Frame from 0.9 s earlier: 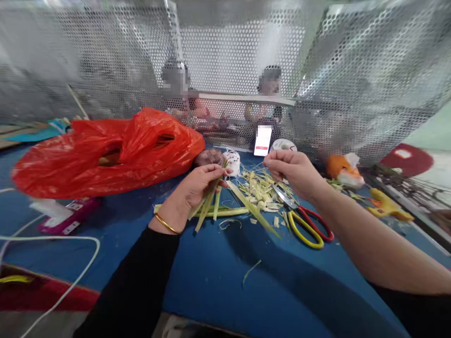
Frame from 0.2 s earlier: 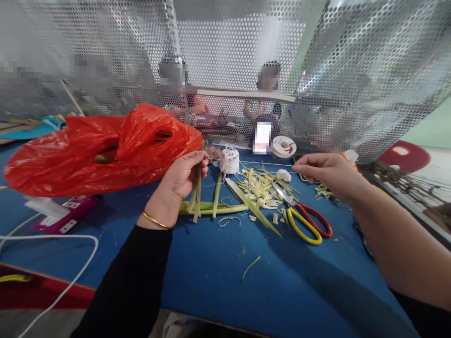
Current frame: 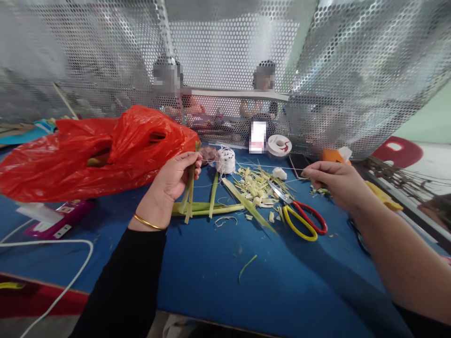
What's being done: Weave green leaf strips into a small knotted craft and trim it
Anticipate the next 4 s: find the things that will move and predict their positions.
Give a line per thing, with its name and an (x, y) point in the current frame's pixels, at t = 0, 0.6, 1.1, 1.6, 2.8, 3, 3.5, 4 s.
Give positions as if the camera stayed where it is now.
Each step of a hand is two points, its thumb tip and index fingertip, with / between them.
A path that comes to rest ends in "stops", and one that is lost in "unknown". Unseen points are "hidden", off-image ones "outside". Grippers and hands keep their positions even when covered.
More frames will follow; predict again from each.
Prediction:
woven green leaf strip bundle: (192, 173) (198, 154) (257, 228) (239, 223) (221, 206) (223, 207) (220, 207) (236, 208)
red and yellow scissors: (294, 208) (294, 208) (294, 208) (294, 208) (286, 230) (283, 228) (300, 211) (319, 210)
thin white string: (268, 167) (299, 188) (274, 218) (264, 223) (246, 194) (247, 194) hidden hidden
left hand: (199, 156)/(200, 159) (201, 157)/(203, 160) (271, 204)/(273, 205) (255, 197)/(257, 202) (242, 181)/(240, 188) (245, 184)/(243, 191) (239, 181)/(240, 186) (250, 182)/(254, 184)
right hand: (302, 172)/(304, 176) (307, 187)/(309, 193) (282, 216)/(277, 217) (287, 217)/(280, 211) (296, 211)/(271, 234) (293, 208)/(268, 230) (296, 194)/(279, 207) (327, 189)/(321, 189)

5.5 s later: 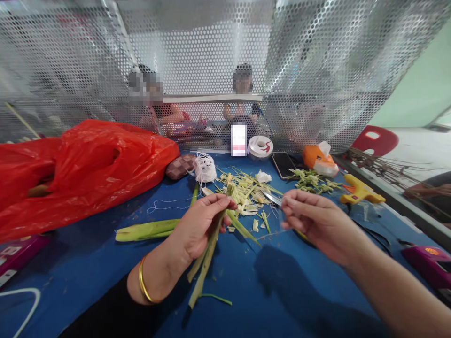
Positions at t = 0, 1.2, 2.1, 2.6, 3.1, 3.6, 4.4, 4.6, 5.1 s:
woven green leaf strip bundle: (216, 227) (253, 226) (244, 220) (247, 229) (261, 245) (249, 218) (263, 238) (264, 231) (251, 223)
thin white string: (271, 234) (262, 231) (251, 226) (254, 232) (258, 238) (259, 236) (262, 233) (261, 227) hidden
left hand: (234, 198)/(233, 203) (252, 231)/(253, 239) (246, 218)/(247, 228) (244, 223)/(245, 235) (254, 243)/(256, 256) (245, 217)/(248, 224) (258, 238)/(261, 245) (258, 232)/(263, 238) (249, 221)/(251, 227)
right hand: (284, 201)/(286, 205) (273, 228)/(275, 239) (260, 230)/(259, 237) (263, 245)/(258, 257) (260, 226)/(263, 237) (260, 235)/(255, 241) (264, 222)/(267, 234) (261, 221)/(265, 230) (260, 232)/(255, 239)

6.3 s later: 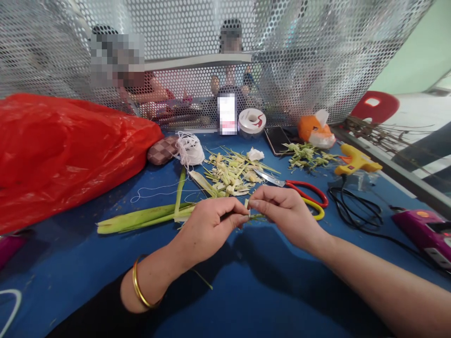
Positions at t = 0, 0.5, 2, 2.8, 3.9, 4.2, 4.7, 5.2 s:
woven green leaf strip bundle: (252, 217) (237, 210) (239, 211) (243, 206) (250, 218) (242, 207) (179, 237) (218, 236)
left hand: (246, 216)/(248, 222) (233, 203)/(238, 204) (236, 206)/(240, 206) (238, 205)/(242, 208) (243, 218)/(247, 223) (237, 207)/(243, 209) (235, 213)/(245, 213) (234, 206)/(238, 202)
right hand: (249, 203)/(255, 213) (244, 214)/(244, 225) (248, 219)/(248, 236) (242, 208)/(246, 217) (248, 202)/(255, 213) (241, 207)/(245, 217) (245, 220)/(245, 235) (245, 214)/(242, 211)

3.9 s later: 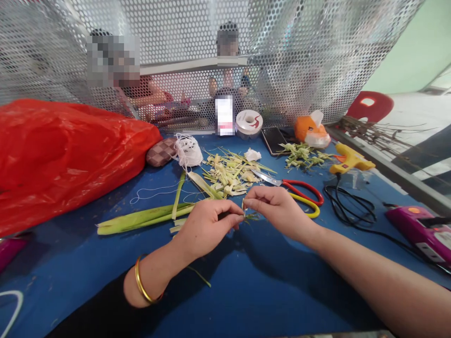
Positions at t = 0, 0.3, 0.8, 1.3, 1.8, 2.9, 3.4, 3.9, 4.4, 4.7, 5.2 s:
woven green leaf strip bundle: (247, 217) (239, 206) (177, 236) (216, 235) (221, 241) (222, 238) (225, 240) (226, 248) (223, 241) (223, 238) (224, 235)
left hand: (240, 216)/(244, 221) (234, 206)/(240, 208) (232, 212)/(242, 212) (231, 205)/(235, 201) (240, 211)/(240, 208) (231, 206)/(228, 200) (236, 208)/(229, 197) (238, 215)/(243, 212) (233, 207)/(235, 209) (234, 205)/(235, 206) (237, 203)/(235, 204)
right hand: (245, 201)/(251, 212) (238, 206)/(241, 216) (241, 218)/(241, 233) (242, 212)/(239, 210) (244, 213)/(239, 215) (235, 217)/(231, 215) (236, 217)/(236, 221) (241, 211)/(244, 214) (247, 211)/(248, 219) (246, 209)/(248, 216) (249, 208)/(250, 214)

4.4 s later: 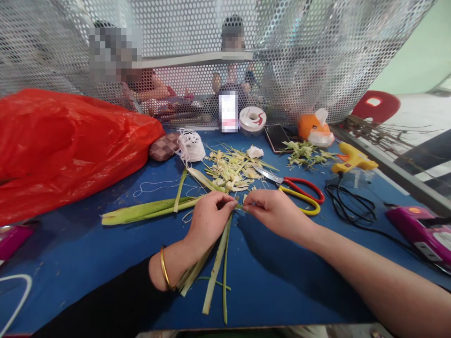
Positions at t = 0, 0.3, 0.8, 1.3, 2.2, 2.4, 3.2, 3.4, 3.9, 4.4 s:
left hand: (234, 202)/(236, 204) (236, 200)/(236, 201) (238, 198)/(237, 199) (244, 203)/(244, 204) (241, 207)/(245, 211) (239, 210)/(246, 213) (241, 206)/(244, 211) (241, 205)/(244, 208) (240, 208)/(239, 206) (238, 210)/(240, 210)
right hand: (248, 206)/(249, 213) (247, 204)/(249, 211) (250, 203)/(251, 209) (253, 205)/(252, 211) (242, 205)/(247, 211) (241, 200)/(246, 207) (240, 211)/(243, 211) (240, 211)/(246, 216) (243, 215)/(248, 220) (245, 206)/(238, 201)

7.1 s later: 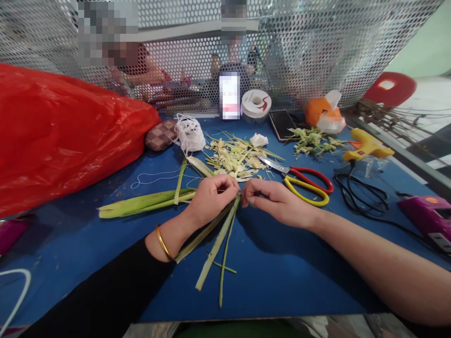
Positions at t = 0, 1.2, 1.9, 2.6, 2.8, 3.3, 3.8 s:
left hand: (237, 188)/(230, 198) (236, 182)/(230, 192) (244, 187)/(236, 196) (247, 197)/(244, 199) (247, 197)/(243, 196) (247, 193)/(241, 194) (248, 192)/(241, 193)
right hand: (249, 198)/(251, 205) (251, 202)/(252, 210) (247, 199)/(254, 207) (251, 193)/(242, 193) (251, 192)/(248, 199) (253, 185)/(249, 190) (253, 189)/(251, 196)

